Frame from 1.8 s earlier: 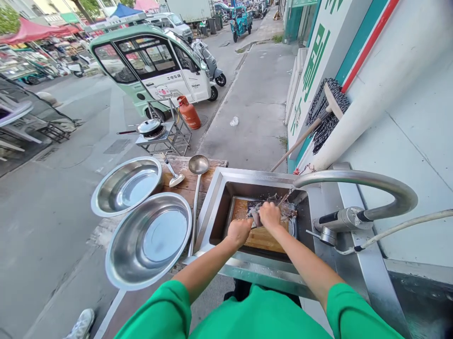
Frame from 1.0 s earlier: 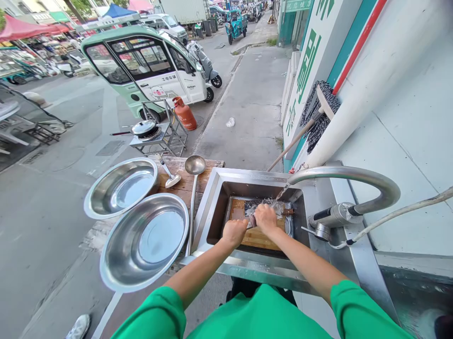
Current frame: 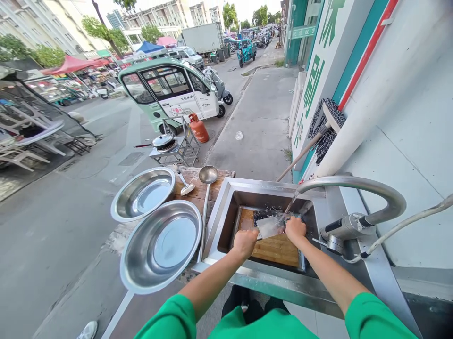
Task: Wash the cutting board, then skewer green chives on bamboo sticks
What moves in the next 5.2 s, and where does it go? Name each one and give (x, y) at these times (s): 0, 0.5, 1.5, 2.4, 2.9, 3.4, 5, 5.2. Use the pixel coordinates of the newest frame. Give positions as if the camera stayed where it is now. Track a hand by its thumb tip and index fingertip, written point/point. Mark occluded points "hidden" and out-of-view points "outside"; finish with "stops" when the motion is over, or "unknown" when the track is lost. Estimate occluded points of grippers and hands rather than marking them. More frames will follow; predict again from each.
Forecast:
silver steel cleaver: (268, 228) (276, 215) (277, 220) (219, 203) (216, 201) (214, 200) (216, 203) (216, 203)
steel wool scrubber: (289, 220) (294, 252) (290, 220) (287, 241) (286, 252) (286, 252) (303, 252) (288, 231)
left hand: (254, 238)/(254, 237) (268, 226)/(271, 237) (261, 231)/(262, 231) (224, 219)/(223, 216) unknown
right hand: (285, 223)/(284, 227) (297, 240)/(294, 243) (283, 223)/(284, 226) unknown

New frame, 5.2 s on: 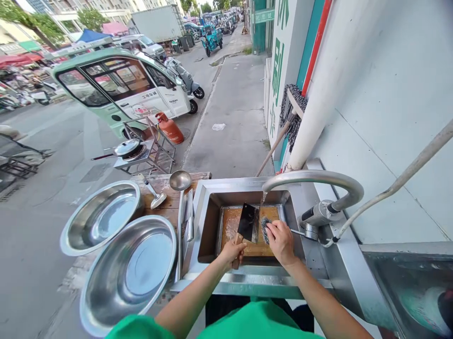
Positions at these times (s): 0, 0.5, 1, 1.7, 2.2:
black cleaver with wooden handle: (247, 223) (242, 230) (243, 230) (236, 223) (253, 227)
steel wool scrubber: (265, 229) (257, 210) (241, 229) (264, 220) (234, 224)
left hand: (247, 242)/(242, 244) (238, 258)/(231, 250) (237, 258)/(229, 251) (218, 247)/(218, 245) (220, 241)/(222, 241)
right hand: (267, 229)/(263, 227) (249, 218)/(249, 215) (241, 220)/(242, 216) (263, 213)/(261, 215) (239, 216)/(242, 218)

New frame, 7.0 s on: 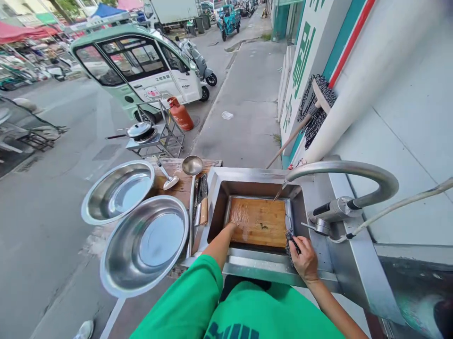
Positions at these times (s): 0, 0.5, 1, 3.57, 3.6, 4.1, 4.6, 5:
steel wool scrubber: (290, 244) (292, 244) (291, 243) (272, 242) stops
wooden cutting board: (258, 222) (261, 218) hidden (248, 212) (249, 211) (266, 214) (275, 222) (258, 237)
right hand: (289, 244)/(290, 238) (294, 241)/(292, 237) (292, 236)/(290, 234) (290, 197)/(283, 201) (293, 197)/(286, 201) (311, 196)/(311, 202) (303, 199)/(299, 201) (246, 237)/(243, 219)

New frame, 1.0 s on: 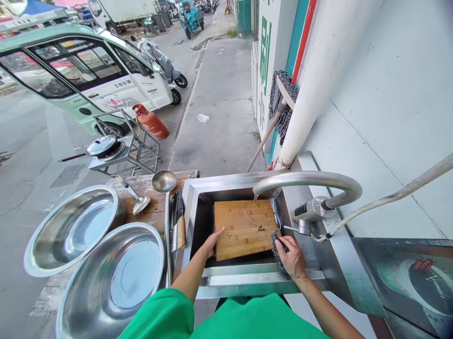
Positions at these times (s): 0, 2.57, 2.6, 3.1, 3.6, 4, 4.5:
steel wool scrubber: (277, 247) (258, 249) (258, 249) (258, 249) (258, 249) (258, 249) hidden
wooden cutting board: hidden (218, 237) (219, 236) (242, 230) (251, 238) (229, 266) (230, 272)
right hand: (276, 241)/(275, 238) (268, 203)/(262, 208) (270, 202)/(264, 207) (287, 200)/(287, 206) (277, 207)/(276, 208) (226, 258)/(221, 237) (223, 261)/(217, 239)

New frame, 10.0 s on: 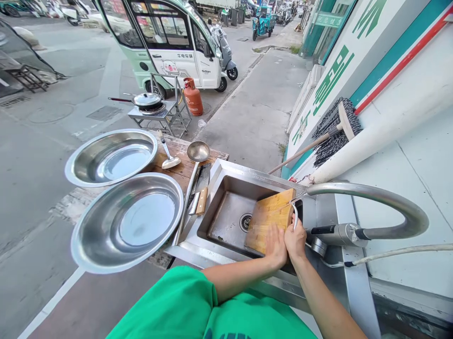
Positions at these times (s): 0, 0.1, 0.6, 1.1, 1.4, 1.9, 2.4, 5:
wooden cutting board: (270, 223) (271, 223) (270, 232) (262, 232) (258, 231) (265, 224) (261, 221) hidden
right hand: (292, 223)/(291, 215) (292, 224)/(292, 216) (294, 235)/(294, 225) (289, 234)/(287, 226) (287, 237)/(286, 227) (288, 229)/(287, 218) (285, 226)/(284, 215) unknown

